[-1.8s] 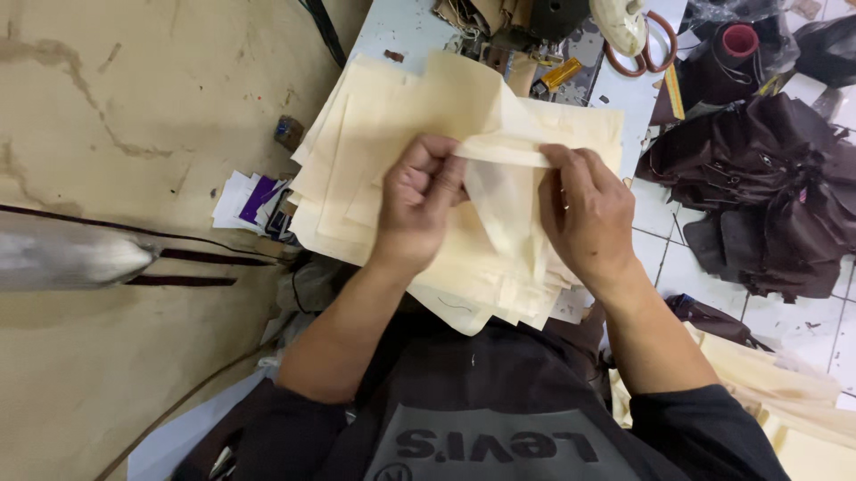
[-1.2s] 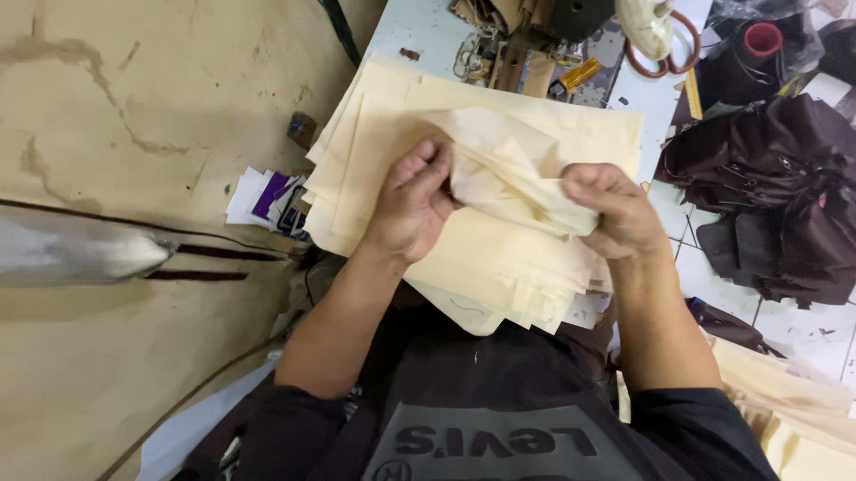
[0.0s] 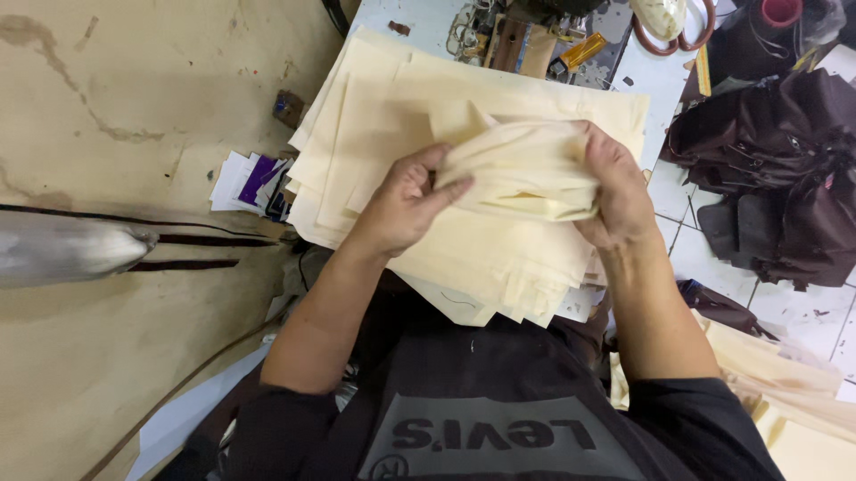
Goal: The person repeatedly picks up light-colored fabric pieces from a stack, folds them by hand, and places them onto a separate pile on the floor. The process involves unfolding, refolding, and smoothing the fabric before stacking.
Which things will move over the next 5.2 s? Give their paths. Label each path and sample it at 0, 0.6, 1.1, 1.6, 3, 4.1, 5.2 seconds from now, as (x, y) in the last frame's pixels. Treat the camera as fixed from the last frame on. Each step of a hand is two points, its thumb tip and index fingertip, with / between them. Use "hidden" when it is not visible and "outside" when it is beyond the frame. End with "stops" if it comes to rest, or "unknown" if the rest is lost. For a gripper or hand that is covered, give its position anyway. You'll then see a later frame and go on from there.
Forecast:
cream fabric bag: (519, 167) (499, 170) (505, 173) (481, 163) (473, 158) (485, 139) (471, 198)
left hand: (475, 182)/(472, 162) (461, 140)/(472, 133) (495, 167)/(488, 150) (460, 140)/(465, 132) (486, 175)/(483, 141) (393, 162)/(387, 146) (452, 180)/(453, 152)
right hand: (589, 138)/(556, 123) (534, 145)/(535, 133) (570, 143)/(562, 149) (546, 187)/(538, 162) (504, 180)/(510, 171) (624, 87)/(625, 106) (551, 120)/(550, 130)

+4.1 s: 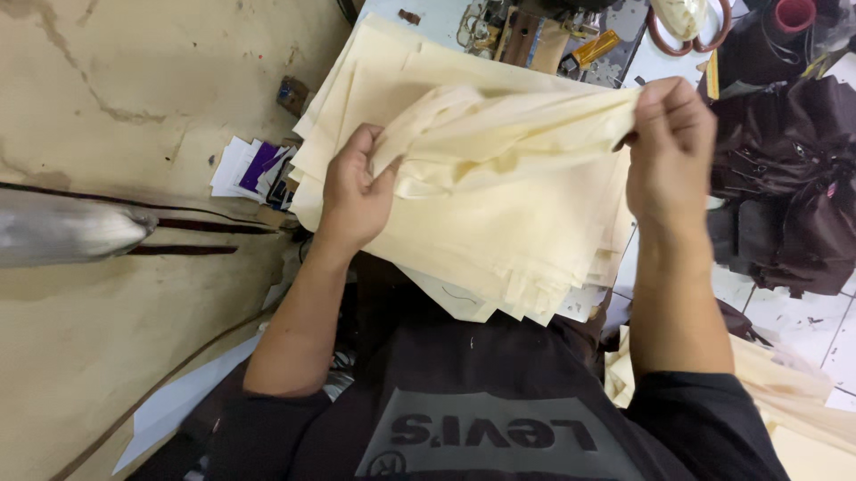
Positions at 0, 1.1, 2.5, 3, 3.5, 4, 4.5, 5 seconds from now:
cream fabric bag: (498, 136) (481, 196) (473, 179) (479, 190) (473, 181) (476, 196) (469, 192) (465, 190)
left hand: (403, 156)/(397, 140) (463, 177)/(464, 148) (485, 170)/(483, 149) (481, 197)/(477, 170) (481, 183)/(486, 147) (491, 193)/(490, 155) (493, 189)/(488, 149) (486, 192)/(476, 146)
right hand: (641, 89)/(641, 109) (566, 120)/(564, 130) (510, 175)/(515, 162) (520, 169)/(519, 171) (517, 175)/(519, 178) (536, 143)/(524, 165) (535, 172)/(523, 178) (520, 178)/(521, 179)

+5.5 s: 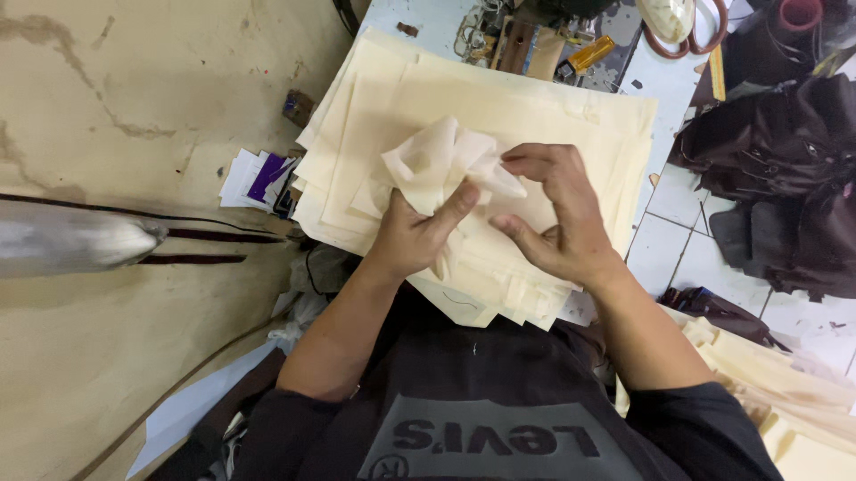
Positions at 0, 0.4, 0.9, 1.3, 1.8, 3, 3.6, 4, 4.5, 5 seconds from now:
cream fabric bag: (448, 171) (474, 137) (469, 208) (505, 166) (527, 175) (465, 209) (459, 202) stops
left hand: (475, 197)/(471, 153) (325, 164)/(313, 148) (393, 231)/(351, 176) (347, 117)/(343, 137) (362, 166)/(357, 136) (367, 182)/(328, 205) (363, 160)/(363, 131) (467, 202)/(476, 147) (421, 190)/(392, 132) (394, 190)/(369, 145)
right hand: (492, 211)/(505, 169) (660, 158)/(645, 157) (615, 230)/(597, 224) (675, 109)/(676, 132) (761, 133)/(747, 147) (549, 172)/(554, 131) (489, 209)/(505, 157) (443, 214)/(453, 159) (471, 229)/(499, 158) (555, 207)/(597, 156)

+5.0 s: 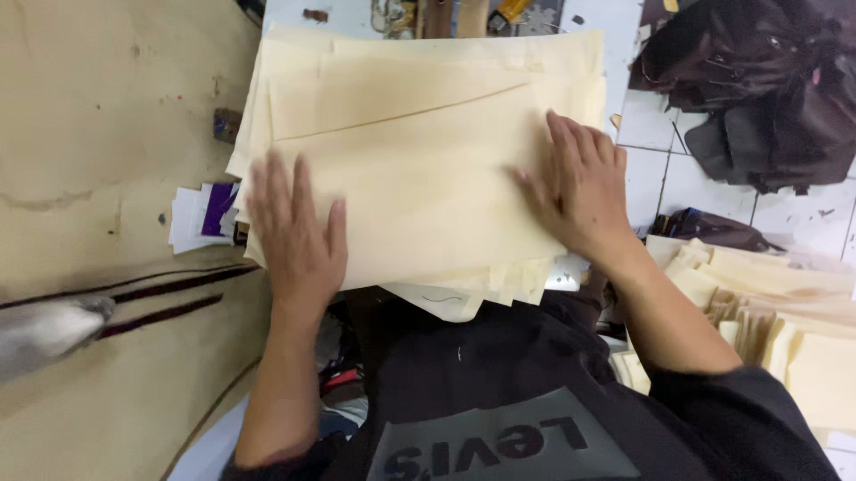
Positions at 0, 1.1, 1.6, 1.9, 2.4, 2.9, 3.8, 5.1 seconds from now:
cream fabric bag: (421, 187) hidden outside outside (853, 364) stops
cream fabric bag: (435, 83) (435, 83) (435, 83) (435, 83) (435, 83) (435, 83) (411, 141) (421, 221)
left hand: (342, 200)/(302, 157) (536, 178)/(521, 112) unknown

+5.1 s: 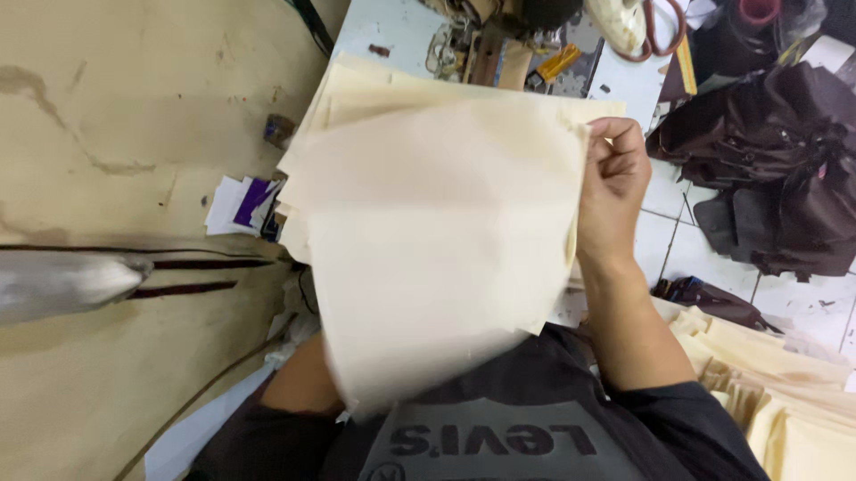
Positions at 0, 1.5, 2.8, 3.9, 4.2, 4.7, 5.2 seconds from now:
cream fabric bag: (441, 240) (505, 152) (481, 182) (469, 204) (453, 181) (459, 187) (446, 188)
left hand: (407, 217)/(425, 175) (428, 182)/(422, 195) (435, 160)/(436, 156) (474, 211)/(468, 182) (447, 193)/(433, 158) (456, 178)/(458, 155) (455, 190)/(453, 163)
right hand: (584, 136)/(591, 139) (578, 139)/(551, 136) (485, 208)/(527, 127) (487, 165)/(492, 157) (465, 208)/(478, 201) (487, 195)/(502, 177) (479, 212)/(491, 204)

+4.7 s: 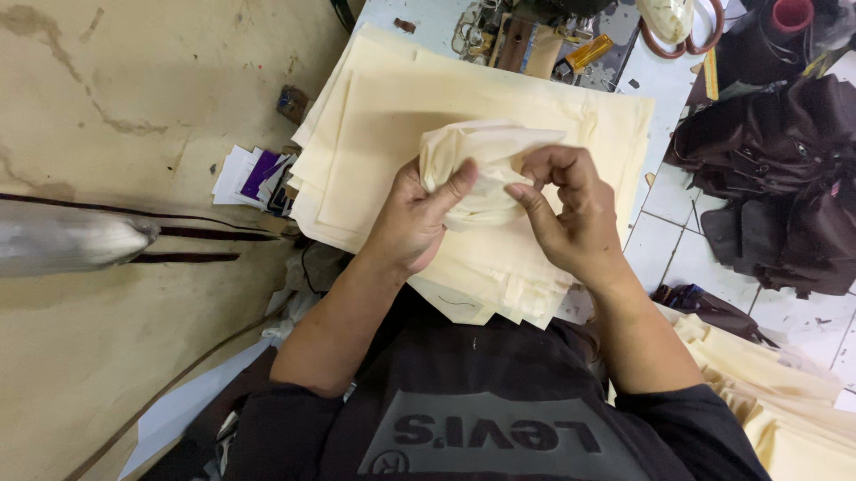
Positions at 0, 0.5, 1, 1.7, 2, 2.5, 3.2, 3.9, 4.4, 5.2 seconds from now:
cream fabric bag: (484, 171) (471, 171) (473, 174) (478, 176) (481, 181) (457, 152) (467, 182) (521, 187) (506, 178) (491, 177)
left hand: (484, 161)/(486, 137) (481, 173)/(480, 146) (508, 212)/(502, 183) (503, 205)/(504, 170) (497, 201)/(498, 158) (442, 167)/(439, 119) (423, 181)/(437, 163) (467, 199)/(449, 210) (474, 154)/(471, 168) (434, 154)/(442, 171)
right hand: (513, 181)/(531, 163) (504, 198)/(518, 190) (503, 189)/(505, 190) (519, 174)/(516, 181) (516, 177)/(511, 180) (497, 180)/(525, 136) (544, 135)/(552, 118) (578, 103)/(591, 101) (539, 160)/(554, 121) (604, 148)/(592, 162)

